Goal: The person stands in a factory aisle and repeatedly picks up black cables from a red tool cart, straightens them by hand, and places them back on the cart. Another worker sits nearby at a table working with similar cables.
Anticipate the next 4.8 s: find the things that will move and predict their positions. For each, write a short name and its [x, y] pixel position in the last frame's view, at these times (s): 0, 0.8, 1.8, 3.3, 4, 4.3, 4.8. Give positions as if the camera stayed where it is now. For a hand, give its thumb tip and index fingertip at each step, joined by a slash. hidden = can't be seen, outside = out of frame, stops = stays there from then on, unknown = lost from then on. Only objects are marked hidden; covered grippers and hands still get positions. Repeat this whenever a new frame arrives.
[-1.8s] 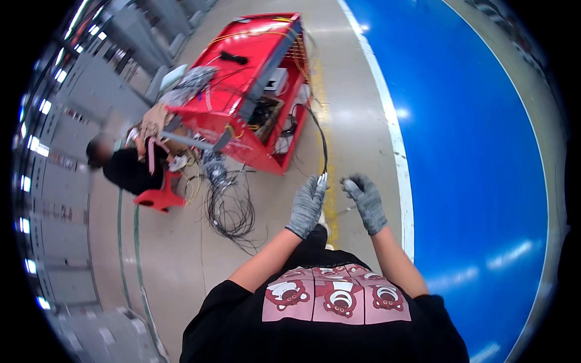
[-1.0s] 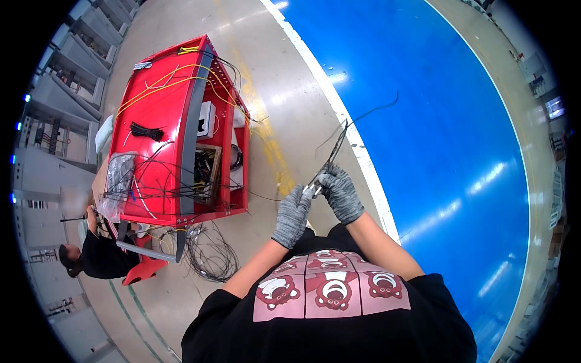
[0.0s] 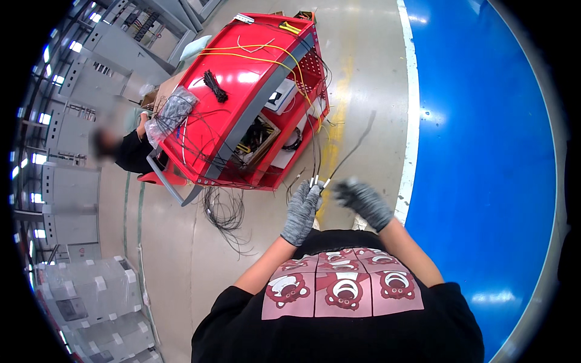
black cable bundle with white sleeves: [316, 180] [326, 183] [327, 182] [175, 239] [181, 256] [178, 249] [186, 234]
black cable tie: hidden hidden hidden [217, 76] [207, 60] [195, 101] [183, 228]
left hand: [316, 186]/[321, 185] [321, 201]/[309, 177] [309, 213]/[314, 200] [176, 234]/[187, 236] [182, 254]/[187, 250] [181, 245]/[187, 236] [194, 236]/[201, 227]
right hand: [356, 176]/[343, 184] [337, 160]/[324, 166] [346, 148]/[342, 146] [217, 72]/[219, 70] [199, 51]/[205, 45] [181, 111]/[180, 109] [191, 231]/[186, 229]

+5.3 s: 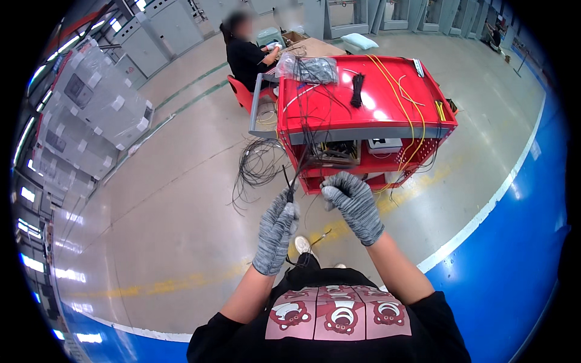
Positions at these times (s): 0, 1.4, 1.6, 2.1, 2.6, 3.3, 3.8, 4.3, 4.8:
black cable bundle with white sleeves: [290, 195] [313, 195] [314, 196] [316, 198] [316, 192] [317, 192] [315, 194] [317, 192] [323, 197]
black cable tie: [320, 189] [317, 200] [318, 201] [321, 203] [319, 198] [322, 197] [336, 196] [334, 197] [325, 202]
left hand: [293, 203]/[291, 184] [314, 200]/[321, 191] [314, 200]/[321, 191] [314, 201]/[322, 192] [316, 199]/[319, 193] [317, 198]/[327, 192] [317, 199]/[328, 190] [322, 201]/[329, 195] [323, 204]/[327, 197]
right hand: [328, 189]/[325, 188] [325, 210]/[330, 207] [325, 210]/[332, 209] [326, 209]/[335, 209] [324, 208]/[332, 207] [327, 204]/[334, 205] [360, 183]/[358, 187] [354, 196]/[360, 196] [330, 211]/[334, 204]

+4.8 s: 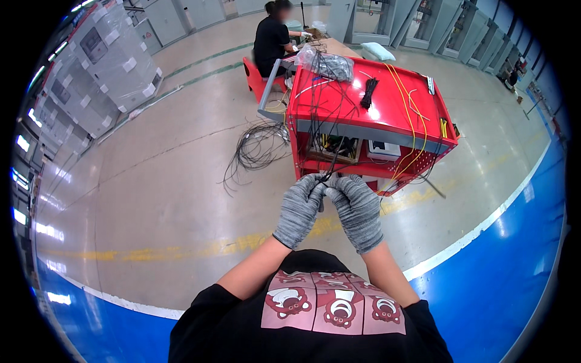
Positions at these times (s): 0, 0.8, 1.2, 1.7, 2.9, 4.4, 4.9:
black cable bundle with white sleeves: [324, 179] [329, 179] [317, 179] [312, 185] [237, 173] [203, 193] [205, 169]
left hand: [322, 186]/[326, 181] [322, 185]/[327, 174] [315, 191]/[319, 180] [319, 192]/[324, 188] [131, 100]/[130, 113] [210, 195]/[211, 193] [199, 157]/[201, 154]
right hand: [329, 192]/[335, 185] [330, 188]/[334, 189] [333, 186]/[334, 179] [334, 199]/[338, 187] [307, 211]/[304, 203] [203, 180]/[202, 191] [208, 186]/[214, 153]

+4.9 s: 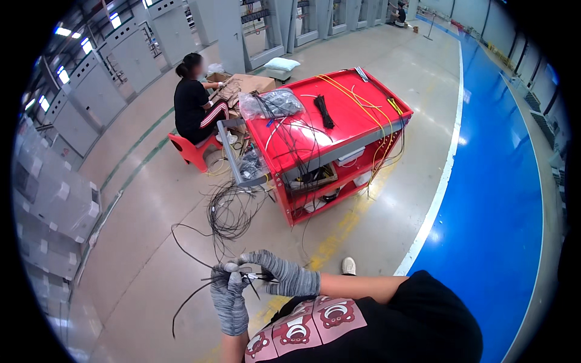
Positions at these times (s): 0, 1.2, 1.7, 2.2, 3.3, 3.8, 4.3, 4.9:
black cable bundle with white sleeves: [241, 276] [391, 118] [361, 122] stops
black cable bundle with white sleeves: [290, 145] [290, 145] [290, 145] [290, 145] [297, 119] [279, 103] [284, 110] [265, 69]
left hand: [236, 272]/[232, 266] [358, 182]/[370, 179] [373, 197]/[369, 196] [246, 153]/[241, 149] [197, 176]/[199, 174] [223, 103]/[226, 103] [215, 77]/[219, 77] [244, 43]/[248, 39]
right hand: [260, 291]/[246, 258] [346, 45]/[343, 42] [355, 105]/[343, 101] [346, 84]/[339, 77] [256, 96]/[258, 94] [231, 85]/[234, 86] [268, 82]/[272, 82] [249, 65]/[261, 64]

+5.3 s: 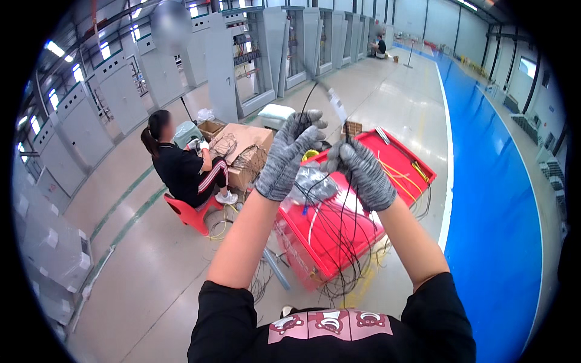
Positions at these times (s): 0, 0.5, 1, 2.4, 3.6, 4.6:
black cable bundle with white sleeves: [350, 186] [437, 258] [415, 278] outside [217, 350] outside
left hand: [314, 129]/[319, 118] [387, 297]/[390, 284] [451, 257]/[449, 242] outside outside outside
right hand: [343, 147]/[333, 151] [533, 203]/[525, 209] [435, 284]/[424, 287] outside outside/[198, 362] outside

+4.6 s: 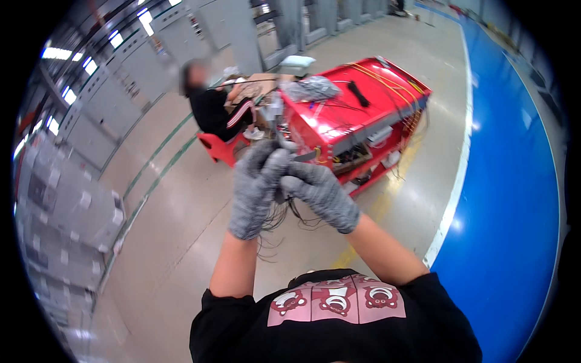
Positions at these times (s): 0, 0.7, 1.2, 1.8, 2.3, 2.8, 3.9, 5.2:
black cable bundle with white sleeves: [283, 186] [262, 309] [287, 298] [344, 301] [313, 261] [276, 271] [313, 254] [288, 266]
right hand: [283, 181]/[275, 177] [327, 287]/[325, 286] [385, 277]/[380, 278] [456, 280]/[453, 281] [451, 268]/[452, 272] [414, 260]/[414, 264] [313, 255]/[311, 262] [333, 275]/[336, 277]

